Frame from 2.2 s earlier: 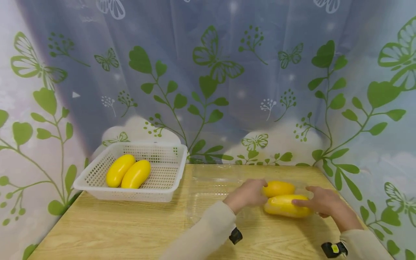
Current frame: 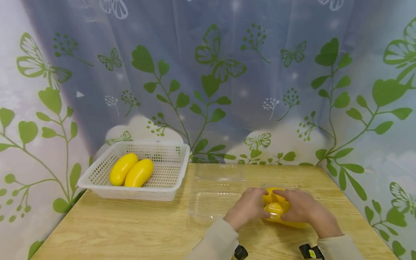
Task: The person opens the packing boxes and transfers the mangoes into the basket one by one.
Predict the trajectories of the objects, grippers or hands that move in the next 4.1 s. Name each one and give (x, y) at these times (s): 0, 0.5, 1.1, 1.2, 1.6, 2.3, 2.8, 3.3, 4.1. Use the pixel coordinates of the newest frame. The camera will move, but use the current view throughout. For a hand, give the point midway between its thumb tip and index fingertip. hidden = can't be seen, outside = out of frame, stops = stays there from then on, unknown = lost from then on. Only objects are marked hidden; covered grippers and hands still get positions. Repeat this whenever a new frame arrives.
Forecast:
clear plastic clamshell box: (286, 207) (286, 207) (286, 206) (286, 206) (286, 206) (288, 208) (289, 206) (290, 204) (290, 197)
left hand: (267, 201) (266, 200) (265, 208) (265, 208) (264, 207) (265, 209) (269, 209) (268, 211) (266, 212)
right hand: (273, 200) (273, 201) (273, 202) (273, 202) (273, 202) (277, 199) (285, 201) (292, 192) (307, 168)

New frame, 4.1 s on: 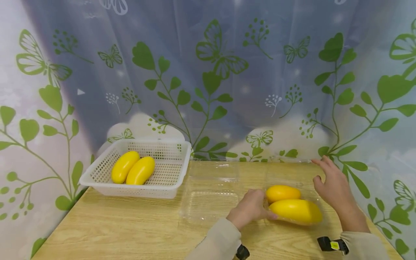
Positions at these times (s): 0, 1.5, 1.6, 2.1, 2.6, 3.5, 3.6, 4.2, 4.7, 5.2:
left hand: (268, 210) (269, 207) (269, 206) (269, 200) (268, 198) (288, 199) (291, 200) (293, 205) stops
right hand: (309, 166) (311, 191) (310, 192) stops

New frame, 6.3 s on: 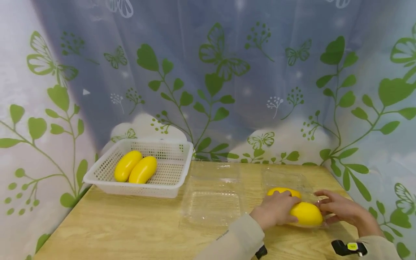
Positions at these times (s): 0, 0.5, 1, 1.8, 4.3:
long yellow mango: (298, 214) (298, 213) (297, 213) (299, 214) (302, 200)
left hand: (296, 207) (296, 208) (298, 208) (300, 209) (294, 190)

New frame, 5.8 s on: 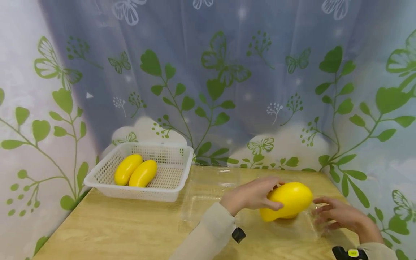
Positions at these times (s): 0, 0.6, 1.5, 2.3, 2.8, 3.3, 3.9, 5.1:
long yellow mango: (287, 201) (280, 199) (270, 192) (257, 178) (251, 175) (245, 175) (233, 174) (213, 166)
left hand: (281, 192) (275, 190) (268, 181) (255, 168) (250, 165) (244, 166) (232, 163) (213, 156)

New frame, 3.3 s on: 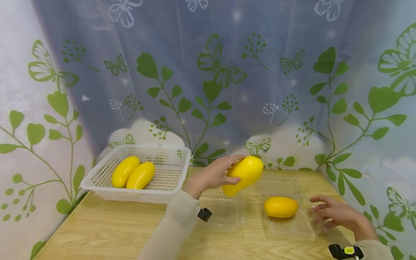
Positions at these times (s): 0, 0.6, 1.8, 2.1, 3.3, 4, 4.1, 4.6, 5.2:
long yellow mango: (242, 176) (230, 174) (210, 167) (206, 164) (188, 157) (180, 157) (179, 158) (173, 159) (167, 161)
left hand: (241, 166) (229, 164) (211, 157) (207, 155) (191, 148) (184, 147) (183, 148) (178, 149) (173, 148)

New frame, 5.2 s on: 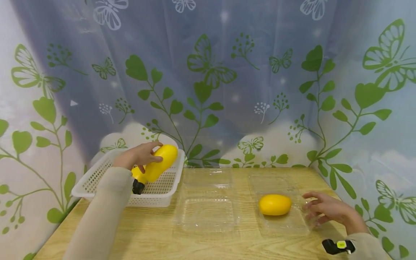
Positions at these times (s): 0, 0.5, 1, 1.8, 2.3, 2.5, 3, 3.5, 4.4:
long yellow mango: (160, 163) (158, 166) (155, 168) (156, 171) (157, 173) (157, 175) (159, 177) (155, 180) (155, 180)
left hand: (166, 151) (164, 154) (161, 156) (162, 159) (163, 161) (163, 163) (164, 166) (165, 165) (233, 173)

